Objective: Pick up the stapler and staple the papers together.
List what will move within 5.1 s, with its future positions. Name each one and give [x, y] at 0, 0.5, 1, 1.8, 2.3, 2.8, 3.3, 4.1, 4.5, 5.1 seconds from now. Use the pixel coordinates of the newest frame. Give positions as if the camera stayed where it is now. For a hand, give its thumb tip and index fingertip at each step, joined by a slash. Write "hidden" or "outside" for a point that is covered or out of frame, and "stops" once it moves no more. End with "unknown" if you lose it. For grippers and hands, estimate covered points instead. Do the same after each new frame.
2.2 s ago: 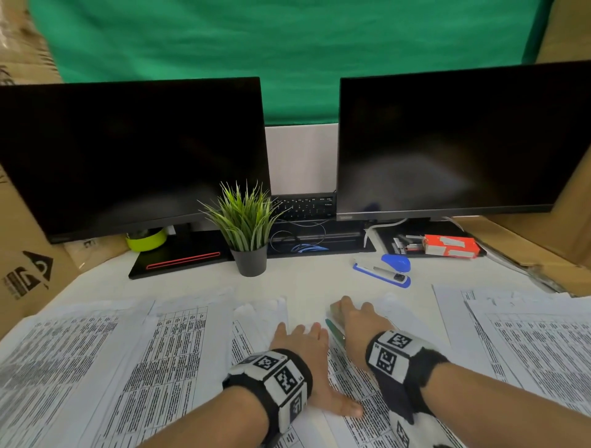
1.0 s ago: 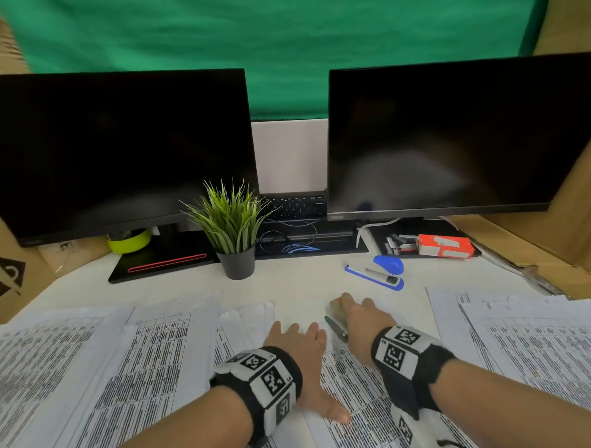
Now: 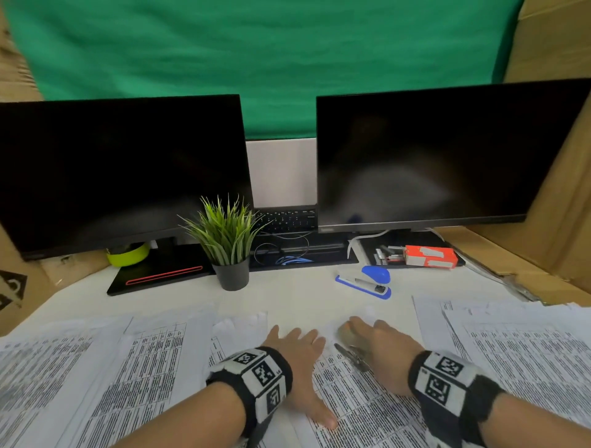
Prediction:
beige metal hole punch: [353, 345] [324, 317] [358, 339] [364, 325] [354, 327] [374, 320] [363, 325] [373, 336] [357, 312] [376, 334]
left hand: [332, 421]/[325, 331] [330, 422]/[328, 335] [328, 419]/[333, 334] [331, 411]/[332, 336] [338, 422]/[346, 336] [329, 424]/[349, 341] [334, 423]/[359, 342] [335, 423]/[358, 343] [334, 424]/[356, 340] [340, 425]/[352, 341]
right hand: [373, 357]/[344, 321] [336, 330]/[328, 306] [375, 351]/[352, 321] [373, 332]/[356, 315] [367, 342]/[355, 311] [383, 326]/[373, 303] [382, 344]/[366, 306] [392, 345]/[365, 313] [368, 321]/[361, 295] [395, 348]/[382, 312]

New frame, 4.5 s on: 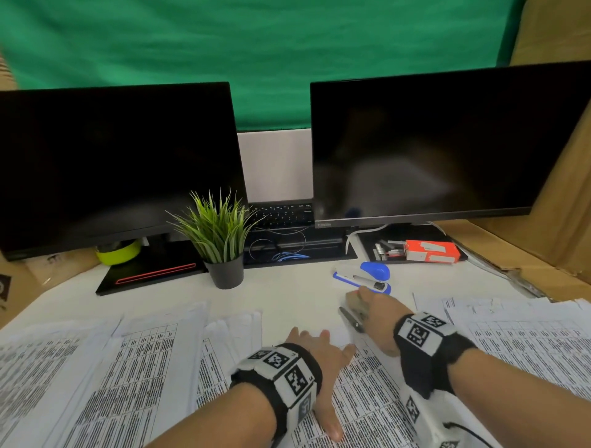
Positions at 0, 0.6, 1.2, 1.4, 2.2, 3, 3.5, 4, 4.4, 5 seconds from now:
beige metal hole punch: [355, 311] [375, 334] [362, 312] [368, 308] [363, 312] [394, 353] [406, 359] [301, 366] [123, 433] outside
left hand: [330, 431]/[354, 341] [336, 432]/[350, 342] [342, 431]/[355, 338] [341, 430]/[354, 339] [344, 430]/[353, 337] [302, 412]/[271, 357] [295, 426]/[288, 361] [292, 393]/[273, 351] [127, 423]/[139, 429] outside
right hand: [366, 321]/[359, 294] [394, 349]/[381, 311] [373, 325]/[371, 289] [381, 320]/[372, 294] [371, 322]/[374, 289] [393, 355]/[385, 355] [404, 363]/[395, 359] [315, 392]/[289, 368] outside/[136, 411] outside

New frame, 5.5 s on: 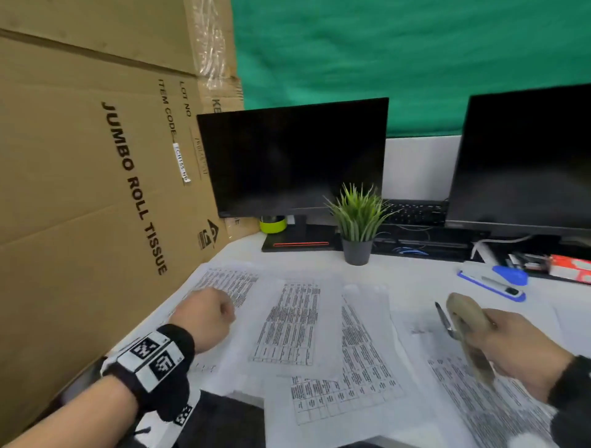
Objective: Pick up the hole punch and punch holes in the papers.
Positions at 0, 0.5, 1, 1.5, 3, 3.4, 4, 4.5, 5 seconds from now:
beige metal hole punch: [469, 331] [588, 320] outside outside stops
blue and white stapler: [494, 282] [494, 282] [495, 282] [575, 322] outside outside outside [580, 335] [565, 345]
printed paper set: [480, 388] [480, 388] [480, 388] [490, 387] outside outside outside outside outside
left hand: [226, 313]/[232, 323] [462, 369]/[431, 334] [433, 352]/[422, 322] [463, 383]/[437, 323] [519, 254]/[539, 232] [531, 270]/[549, 253] [522, 308]/[500, 298] [448, 350]/[422, 305] [457, 323]/[438, 298]
right hand: [467, 336]/[478, 353] [577, 313]/[584, 324] [504, 278]/[515, 277] [555, 342]/[547, 328] outside outside outside [562, 312]/[562, 323] [544, 324]/[543, 327]

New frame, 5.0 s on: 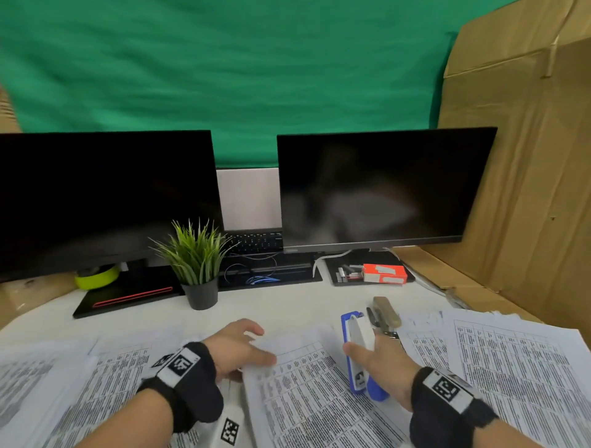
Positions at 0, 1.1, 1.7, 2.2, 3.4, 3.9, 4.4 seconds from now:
blue and white stapler: [361, 353] [418, 258] [363, 181] [338, 200] [488, 301] [453, 306] [334, 331]
printed paper set: [314, 393] [303, 323] [328, 344] [334, 352] [373, 331] [455, 352] [455, 352]
printed paper set with table: [111, 388] [111, 388] [111, 388] [111, 388] [111, 388] [111, 388] [113, 417]
left hand: [278, 363]/[266, 335] [252, 279]/[256, 258] [271, 290]/[281, 266] [279, 300]/[291, 286] [322, 273]/[331, 270] [224, 367]/[216, 365] [162, 408]/[146, 356]
right hand: [344, 340]/[345, 342] [394, 243]/[400, 244] [337, 152]/[344, 182] [315, 199]/[328, 207] [469, 264]/[453, 277] [432, 286]/[447, 308] [321, 326]/[335, 314]

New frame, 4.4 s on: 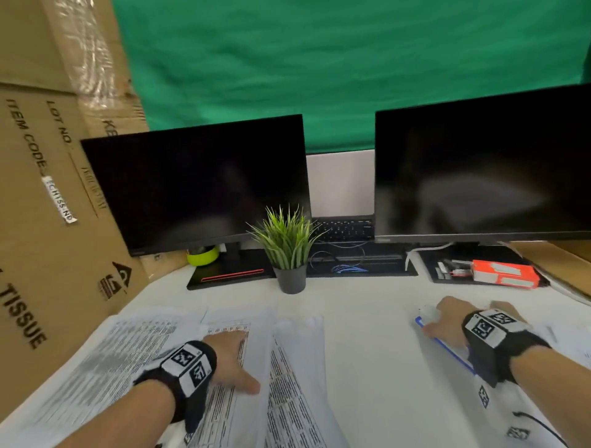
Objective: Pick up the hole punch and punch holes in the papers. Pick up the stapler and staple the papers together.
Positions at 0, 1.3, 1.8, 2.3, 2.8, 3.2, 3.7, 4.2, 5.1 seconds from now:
beige metal hole punch: [504, 309] [432, 327] [515, 316] [374, 350] [352, 329] [370, 331] [345, 340] [342, 316] [371, 336]
blue and white stapler: [439, 334] [469, 316] stops
printed paper set with table: [226, 383] [375, 389] [407, 416] [367, 381] stops
left hand: [265, 383]/[247, 331] [363, 329]/[357, 339] [406, 360]/[389, 350] [353, 439]/[340, 339] [353, 435]/[337, 338] [354, 434]/[336, 337] [354, 435]/[334, 338] [357, 434]/[334, 336] [369, 408]/[357, 327]
right hand: [423, 327]/[439, 315] [425, 319]/[432, 321] [495, 295]/[503, 302] [381, 346]/[379, 351] [354, 331]/[352, 329] [371, 319]/[373, 317] [345, 336]/[346, 335] [342, 308]/[348, 309] [375, 334]/[372, 325]

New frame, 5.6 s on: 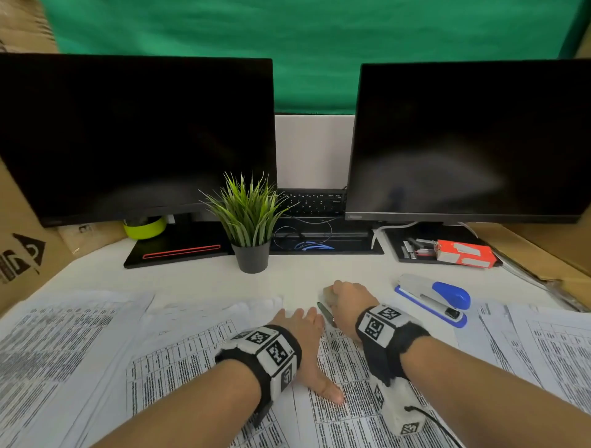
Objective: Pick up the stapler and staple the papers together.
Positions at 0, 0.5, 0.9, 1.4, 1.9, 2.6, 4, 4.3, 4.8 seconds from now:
beige metal hole punch: [329, 304] [352, 313] [335, 296] [356, 314] [347, 297] [349, 298] [371, 322] [353, 310] [393, 306]
left hand: [338, 395]/[325, 310] [338, 396]/[331, 310] [337, 397]/[332, 311] [337, 396]/[330, 311] [333, 401]/[331, 315] [335, 403]/[335, 317] [339, 402]/[347, 318] [339, 403]/[343, 322] [360, 391]/[334, 340]
right hand: [328, 307]/[333, 296] [357, 305]/[354, 298] [338, 294]/[340, 288] [360, 304]/[354, 298] [347, 289]/[345, 287] [353, 291]/[352, 292] [379, 320]/[375, 316] [356, 309]/[357, 297] [397, 299]/[394, 308]

